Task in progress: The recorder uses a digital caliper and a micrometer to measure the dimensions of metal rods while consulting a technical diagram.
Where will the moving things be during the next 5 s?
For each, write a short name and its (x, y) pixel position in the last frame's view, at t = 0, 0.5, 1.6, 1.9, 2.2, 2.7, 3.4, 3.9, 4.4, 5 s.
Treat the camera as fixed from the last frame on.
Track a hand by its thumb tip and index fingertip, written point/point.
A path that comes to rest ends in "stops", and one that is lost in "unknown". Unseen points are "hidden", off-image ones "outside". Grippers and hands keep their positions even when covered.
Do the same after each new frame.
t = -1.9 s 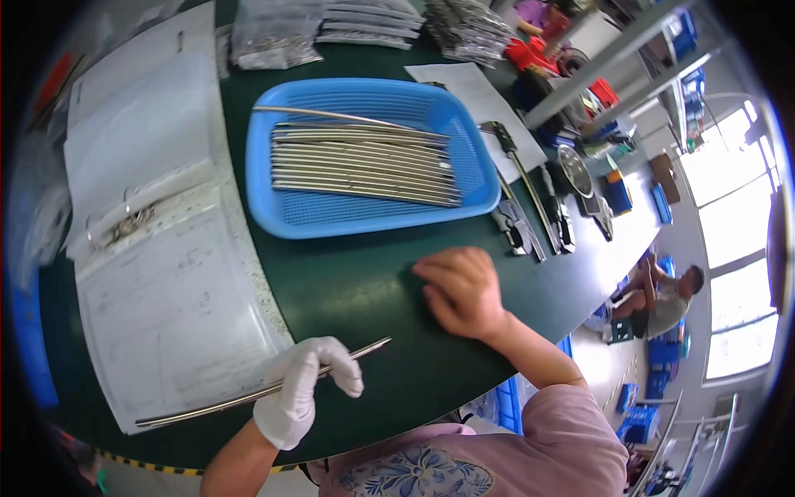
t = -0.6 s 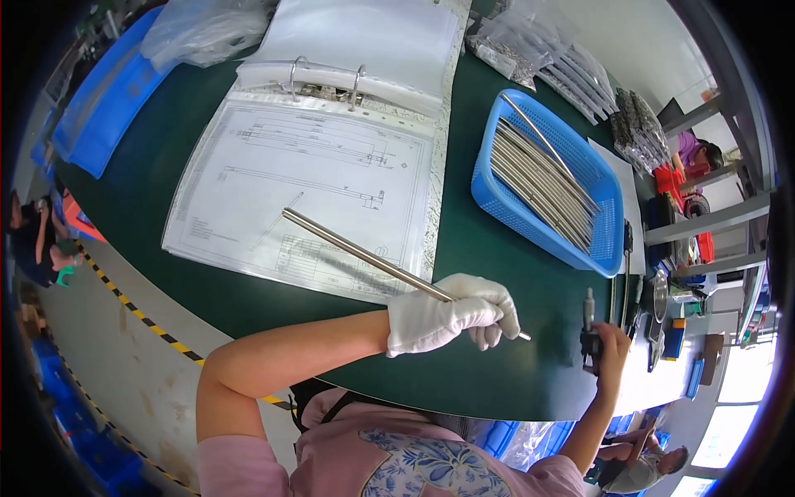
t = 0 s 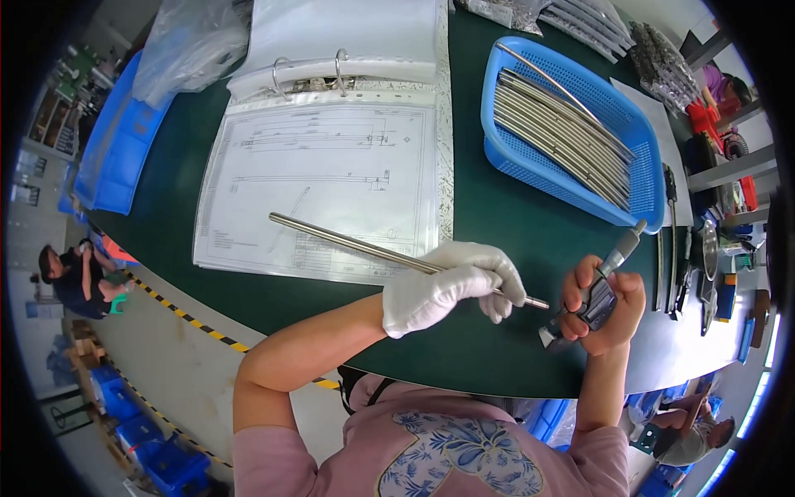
steel rod: (412, 262) (441, 282) (446, 278) (448, 283) (448, 283) (444, 287) (440, 288) (443, 290) (453, 286) (428, 273)
left hand: (496, 281)/(513, 299) (482, 303)/(497, 319) (487, 284)/(487, 308) (487, 294)/(485, 316) (487, 296)/(483, 317) (483, 303)/(485, 323) (480, 305)/(480, 327) (481, 307)/(482, 326) (487, 319)/(487, 326) (514, 326)/(518, 333)
right hand: (623, 269)/(591, 280) (606, 249)/(574, 278) (598, 251)/(560, 282) (595, 251)/(556, 287) (591, 252)/(552, 286) (589, 251)/(543, 290) (589, 252)/(538, 293) (593, 250)/(536, 294) (596, 250)/(536, 296) (609, 258)/(564, 297)

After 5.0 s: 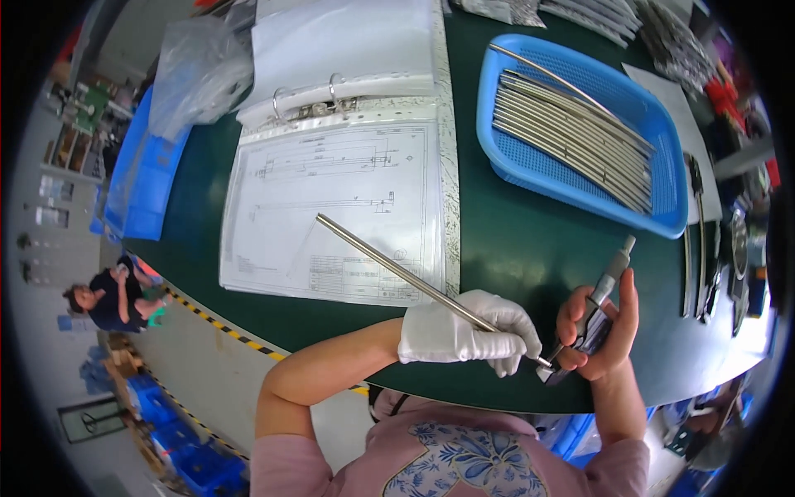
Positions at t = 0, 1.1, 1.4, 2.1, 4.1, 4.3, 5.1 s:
left hand: (522, 347)/(528, 353) (523, 364)/(542, 363) stops
right hand: (629, 269)/(578, 314) (639, 272)/(593, 318) (637, 270)/(592, 316) stops

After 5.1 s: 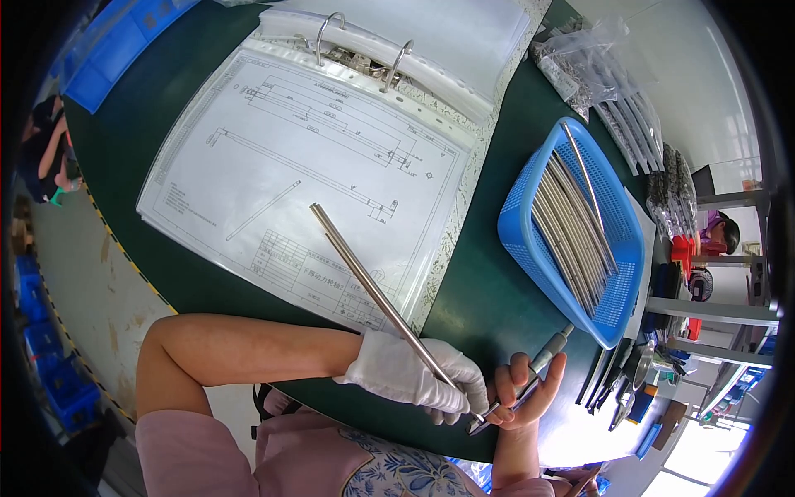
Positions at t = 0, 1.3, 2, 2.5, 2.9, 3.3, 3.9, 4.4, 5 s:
steel rod: hidden (397, 308) (396, 316) (401, 314) (399, 312) (402, 316) (397, 312) (403, 312) (397, 334)
digital micrometer: (527, 379) (517, 382) (521, 381) (522, 380) (520, 379) (518, 379) (521, 379) (524, 378) (502, 374)
right hand: (566, 355)/(523, 380) (560, 345)/(518, 373) (562, 349)/(520, 376) (562, 348)/(521, 374) (560, 347)/(520, 372) (560, 347)/(516, 371) (560, 347)/(519, 373) (562, 346)/(521, 371) (551, 337)/(490, 366)

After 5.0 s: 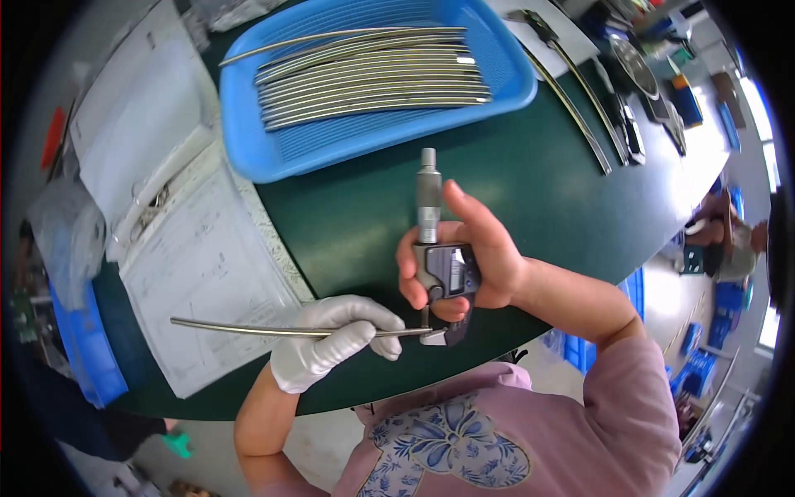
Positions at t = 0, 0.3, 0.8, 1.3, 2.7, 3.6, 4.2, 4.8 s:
steel rod: (298, 332) (309, 336) (310, 333) (313, 337) (313, 334) (293, 347) (235, 264) (255, 199)
digital micrometer: (441, 263) (447, 269) (457, 267) (459, 269) (456, 269) (473, 270) (389, 344) (433, 254)
left hand: (374, 327)/(396, 324) (374, 333)/(392, 333) (374, 328)/(395, 331) (378, 332)/(398, 333) (368, 331)/(389, 334) (260, 240)/(282, 234) (208, 234)/(197, 236) (237, 229)/(272, 199)
right hand: (461, 173)/(417, 272) (456, 190)/(415, 286) (463, 190)/(420, 282) (472, 189)/(418, 288) (461, 195)/(419, 288) (498, 260)/(457, 255) (373, 377)/(377, 329) (411, 273)/(414, 238)

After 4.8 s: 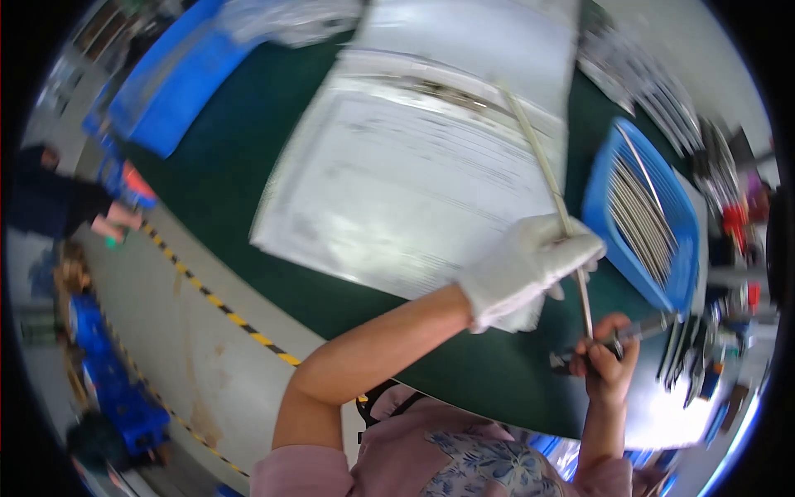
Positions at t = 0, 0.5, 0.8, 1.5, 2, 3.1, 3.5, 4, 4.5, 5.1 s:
steel rod: (562, 214) (566, 286) (591, 315) (588, 317) stops
left hand: (593, 239)/(593, 239) (562, 293)/(559, 311) (564, 309)/(552, 327) (559, 315)/(547, 330) (557, 319)/(545, 332) (558, 322)/(544, 333) stops
right hand: (591, 345)/(600, 327) (645, 329)/(605, 343) (636, 326)/(609, 339) (635, 325)/(602, 342) (634, 325)/(599, 341) (630, 325)/(597, 340) (639, 327)/(594, 339) (637, 326)/(596, 339) (628, 326)/(595, 337) (638, 324)/(594, 337)

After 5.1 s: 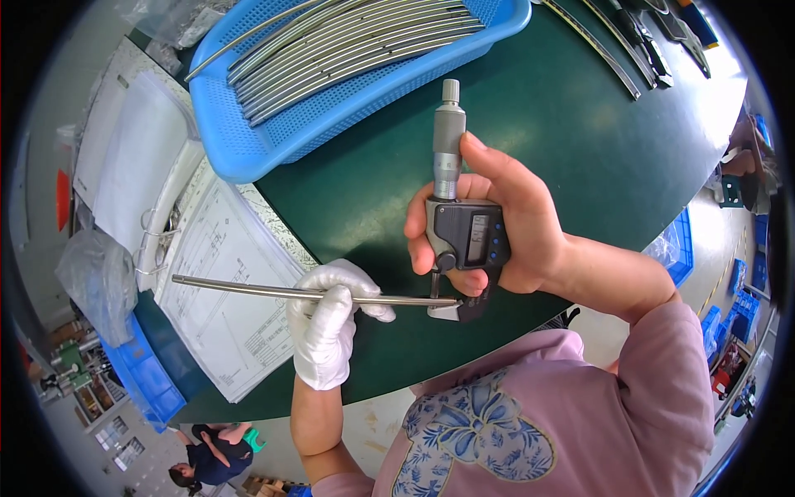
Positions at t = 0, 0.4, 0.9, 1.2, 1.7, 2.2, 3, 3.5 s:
steel rod: (313, 294) (317, 295) (312, 293) (314, 295) (307, 295) (307, 292) (241, 21) outside
digital micrometer: (460, 225) (455, 226) (462, 225) (461, 224) (464, 226) (463, 221) (468, 246) (466, 246)
left hand: (342, 289)/(366, 292) (339, 290)/(361, 294) (331, 291)/(359, 293) (333, 291)/(357, 294) (322, 291)/(349, 294) (322, 288)/(347, 291) (208, 65)/(200, 76) (322, 77)/(318, 71)
right hand: (472, 123)/(413, 233) (466, 127)/(407, 239) (473, 127)/(414, 235) (466, 128)/(415, 238) (474, 129)/(412, 236) (464, 131)/(420, 240) (452, 183)/(428, 273) (452, 198)/(427, 276)

